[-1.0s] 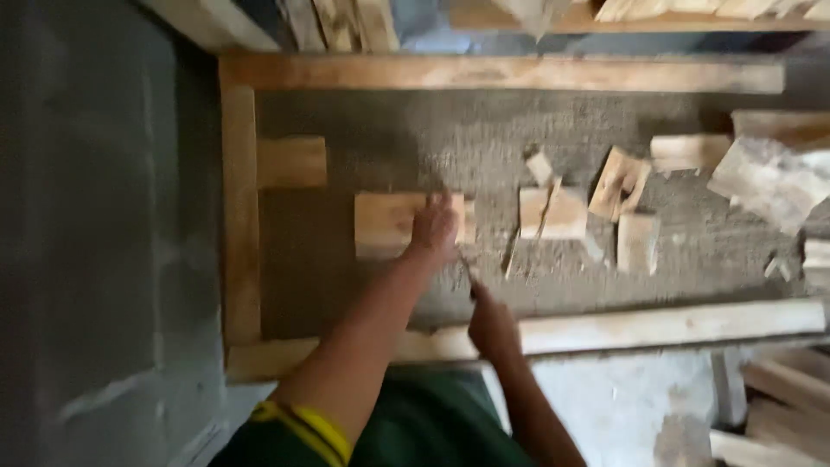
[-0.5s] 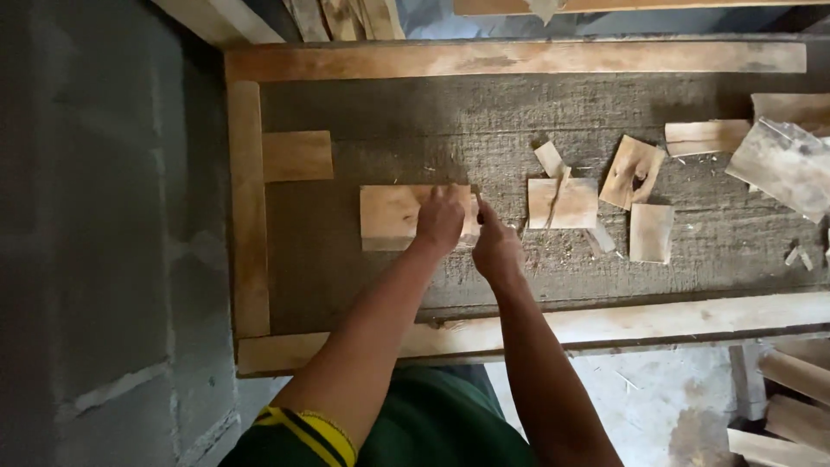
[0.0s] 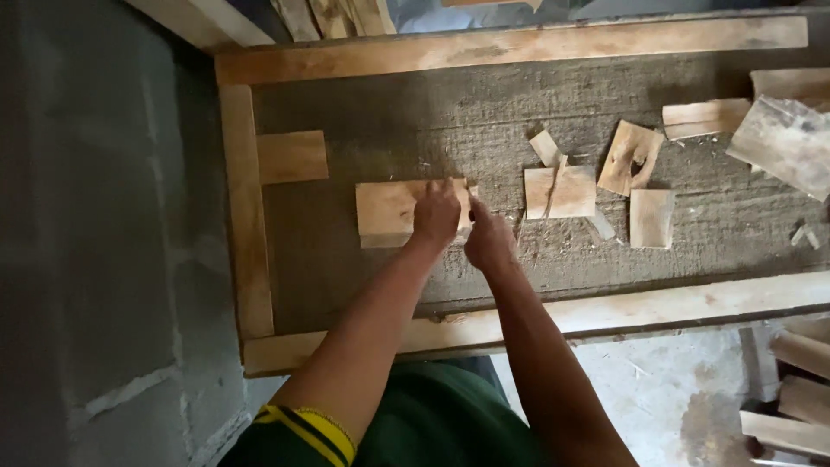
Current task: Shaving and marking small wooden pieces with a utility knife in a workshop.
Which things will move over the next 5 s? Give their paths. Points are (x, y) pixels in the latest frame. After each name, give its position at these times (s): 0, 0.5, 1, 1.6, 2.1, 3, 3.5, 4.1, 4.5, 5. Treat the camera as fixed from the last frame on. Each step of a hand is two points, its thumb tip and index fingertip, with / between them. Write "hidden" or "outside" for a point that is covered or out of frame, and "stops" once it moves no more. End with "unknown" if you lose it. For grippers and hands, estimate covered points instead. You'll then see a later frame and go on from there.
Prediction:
utility knife: (472, 210) (477, 238) (489, 258) (478, 209) (475, 209) (479, 265) (479, 206) (474, 220) (475, 240) (479, 279)
left hand: (447, 212)/(448, 190) (453, 206)/(453, 186) (452, 205)/(448, 181) (448, 218)/(451, 207) (451, 213)/(452, 203) (450, 218)/(452, 202) (448, 213)/(449, 204) (448, 230)/(449, 204) (454, 214)/(453, 201) (455, 212)/(457, 202)
right hand: (479, 232)/(471, 197) (489, 267)/(480, 229) (495, 272)/(485, 249) (481, 224)/(478, 199) (478, 226)/(476, 202) (490, 279)/(482, 253) (482, 224)/(481, 194) (479, 245)/(475, 208) (479, 266)/(473, 234) (487, 306)/(480, 273)

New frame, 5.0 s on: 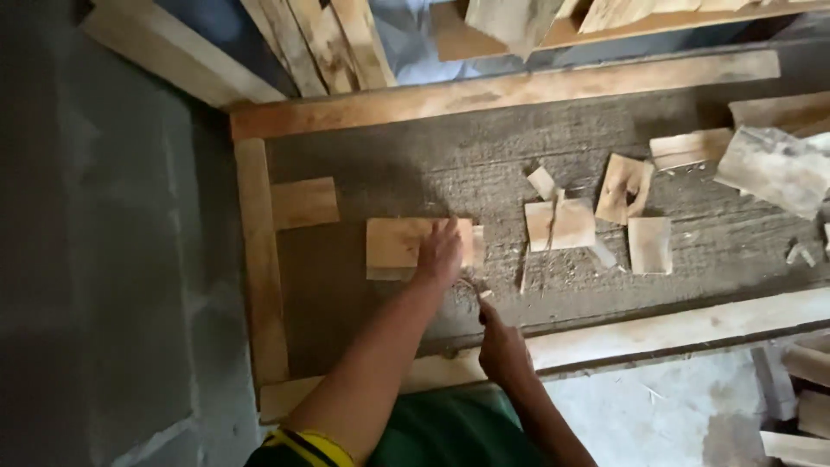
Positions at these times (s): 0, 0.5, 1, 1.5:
utility knife: (482, 307) (495, 251) (479, 238) (474, 239)
right hand: (492, 334)/(483, 301) (500, 275)/(497, 242) (484, 259)/(479, 235) (480, 263)/(474, 228)

